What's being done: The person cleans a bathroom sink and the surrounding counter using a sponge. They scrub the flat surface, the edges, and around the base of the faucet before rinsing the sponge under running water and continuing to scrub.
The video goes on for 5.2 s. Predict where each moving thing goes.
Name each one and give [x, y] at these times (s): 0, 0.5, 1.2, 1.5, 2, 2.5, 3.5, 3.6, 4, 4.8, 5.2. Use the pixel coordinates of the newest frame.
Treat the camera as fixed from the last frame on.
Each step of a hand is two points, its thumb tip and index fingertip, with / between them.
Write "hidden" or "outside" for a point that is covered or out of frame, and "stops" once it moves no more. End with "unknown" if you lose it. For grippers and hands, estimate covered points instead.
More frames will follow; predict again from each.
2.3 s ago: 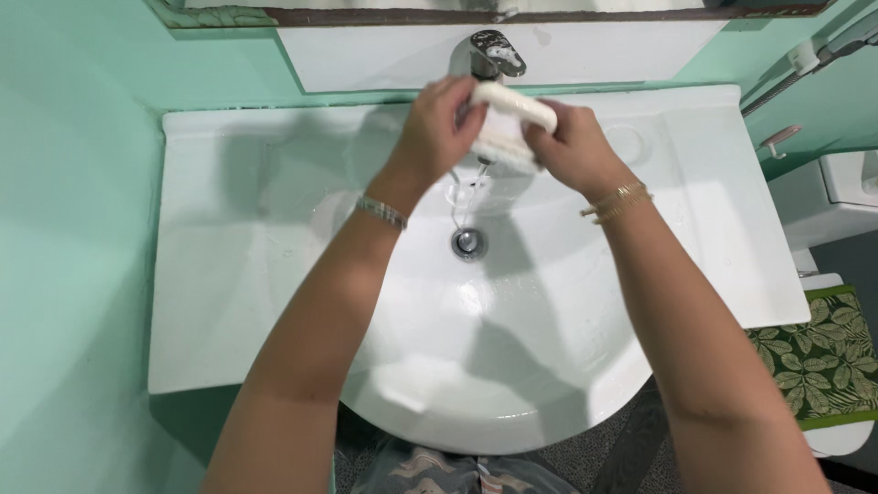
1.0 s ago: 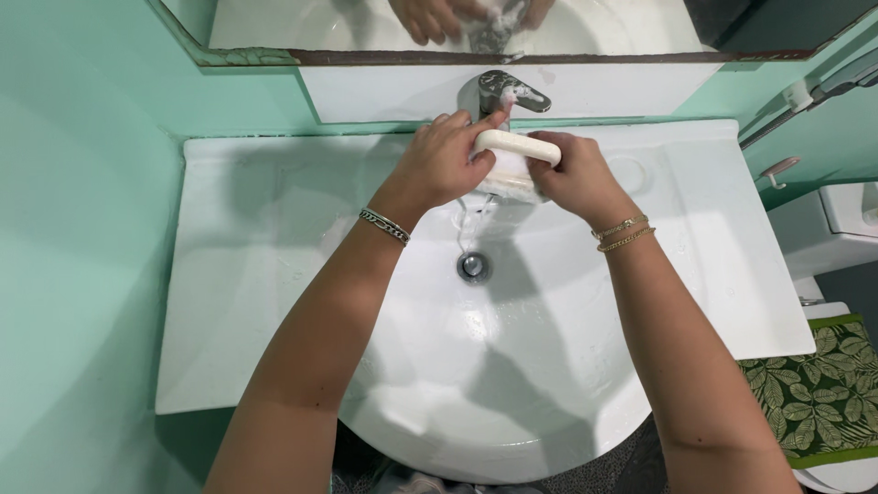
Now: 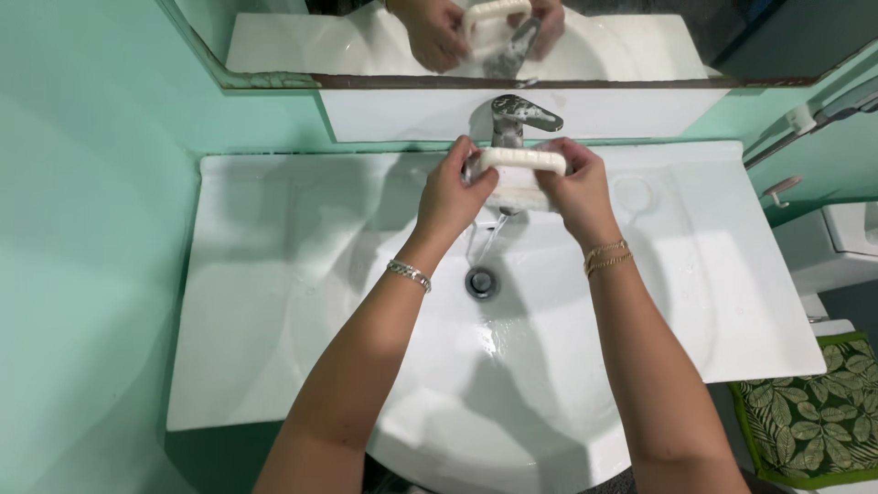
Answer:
white scrub sponge with handle: [519, 178] [511, 168] [517, 166] [585, 213] [556, 219] [556, 159] [530, 144] [538, 132] [536, 144] [534, 142] [532, 133]
chrome faucet lever: [528, 114] [528, 114] [528, 114] [528, 114] [511, 121] [496, 126] stops
left hand: [495, 173]/[474, 161] [489, 163]/[469, 152] [496, 157]/[475, 145] [496, 158]/[503, 131] [494, 148]/[518, 142] [466, 143]/[490, 121] [464, 153]/[491, 135] stops
right hand: [534, 162]/[535, 153] [527, 154]/[522, 146] [532, 150]/[525, 146] [592, 218]/[583, 202] [575, 228]/[545, 219] [540, 179]/[559, 148] [508, 173]/[541, 152] [510, 169]/[543, 151] [515, 171]/[558, 143] [514, 171]/[557, 140] [512, 167]/[549, 140]

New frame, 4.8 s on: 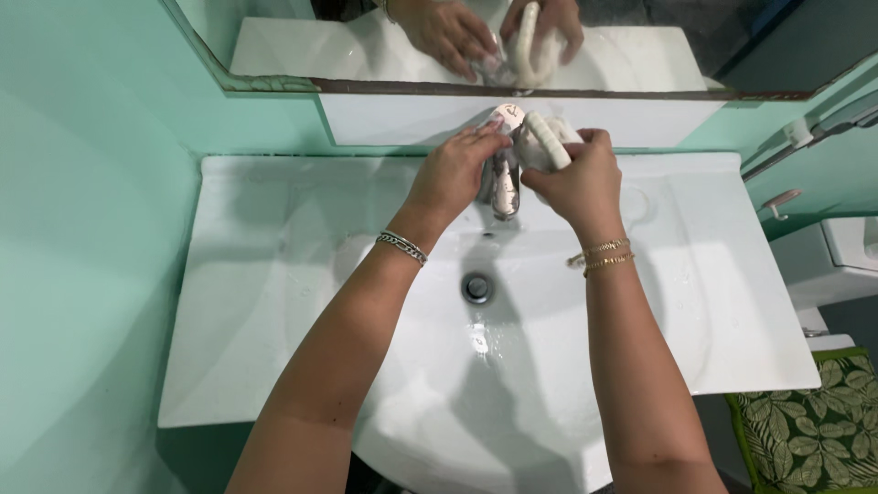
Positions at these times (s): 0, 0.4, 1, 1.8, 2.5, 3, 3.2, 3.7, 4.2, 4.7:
white scrub sponge with handle: [546, 143] [545, 133] [543, 134] [545, 140] [545, 135] [589, 185] [606, 179] [573, 147] [495, 163] [535, 130]
left hand: [480, 150]/[505, 138] [476, 150]/[504, 134] [472, 146]/[502, 130] [477, 147]/[504, 133] [477, 153]/[506, 137] [486, 161]/[515, 138] [540, 176]/[547, 137] [609, 217]/[615, 175] [545, 288]/[545, 285] [537, 215]/[539, 208]
right hand: [525, 171]/[569, 142] [523, 167]/[561, 142] [523, 163]/[559, 138] [525, 169]/[576, 131] [521, 169]/[553, 149] [583, 189]/[580, 178] [602, 181]/[599, 168] [560, 183]/[577, 124] [483, 201]/[522, 163] [525, 160]/[551, 147]

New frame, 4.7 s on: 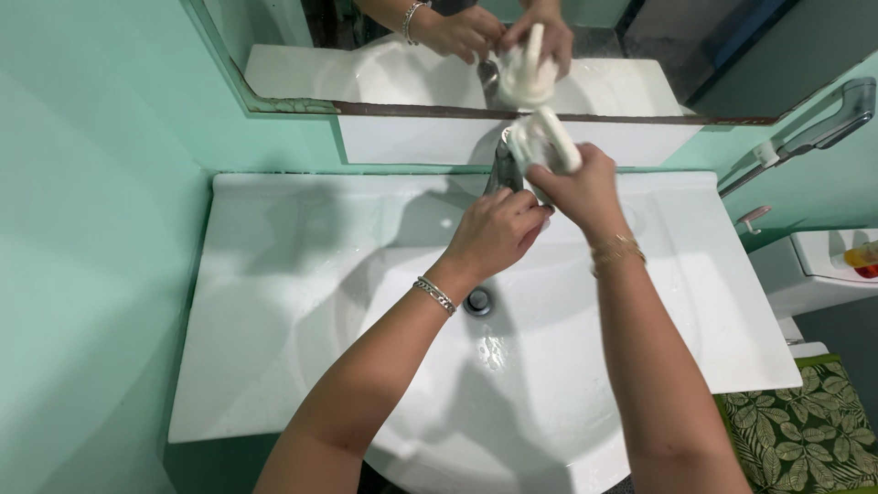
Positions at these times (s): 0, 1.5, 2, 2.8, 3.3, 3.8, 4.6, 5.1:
white scrub sponge with handle: [543, 144] [531, 216] [524, 254] [539, 264] [464, 265] [449, 268] [472, 274] [448, 272]
left hand: [544, 221]/[546, 215] [445, 246]/[445, 209] [441, 265]/[451, 219] [386, 257]/[392, 209] [369, 264]/[364, 219] [372, 260]/[367, 215] [372, 270]/[368, 219] [372, 271]/[369, 219]
right hand: [534, 171]/[558, 160] [525, 231]/[537, 228] [513, 266]/[522, 268] [528, 285]/[542, 261] [447, 273]/[464, 271] [434, 270]/[441, 269] [449, 274]/[455, 273] [434, 272]/[442, 278]

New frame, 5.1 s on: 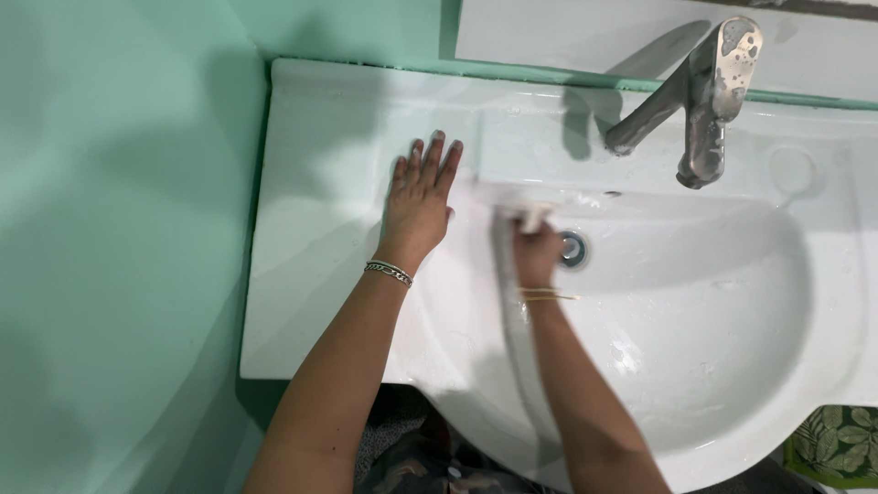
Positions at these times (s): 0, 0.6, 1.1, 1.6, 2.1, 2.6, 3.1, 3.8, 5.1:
white scrub sponge with handle: [530, 214] [482, 190] [598, 217] [663, 218] [639, 138] [681, 114] [644, 115] [740, 115] [842, 140]
left hand: [451, 212]/[455, 146] [449, 211]/[455, 146] [481, 218]/[494, 154] [586, 234]/[592, 165] [623, 223]/[625, 170] [642, 224]/[642, 159] [641, 226]/[645, 157] [685, 232]/[697, 162] [773, 182]/[763, 148]
right hand: [513, 213]/[521, 221] [478, 214]/[486, 213] [582, 227]/[592, 230] [660, 227]/[672, 228] [651, 147]/[657, 132] [654, 129]/[659, 105] [638, 122]/[647, 100] [733, 126]/[743, 110] [835, 148]/[839, 128]

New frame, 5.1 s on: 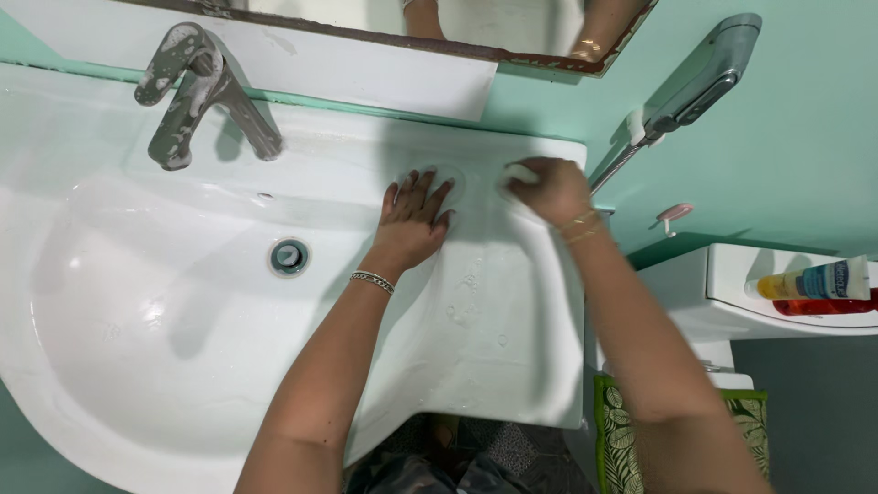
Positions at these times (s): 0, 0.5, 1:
white scrub sponge with handle: [517, 180] [518, 193] [519, 160]
left hand: [448, 215]/[448, 182] [470, 246]/[460, 193] [472, 265]/[445, 209]
right hand: [505, 186]/[519, 168] [515, 206]/[512, 184] [508, 174]/[509, 157]

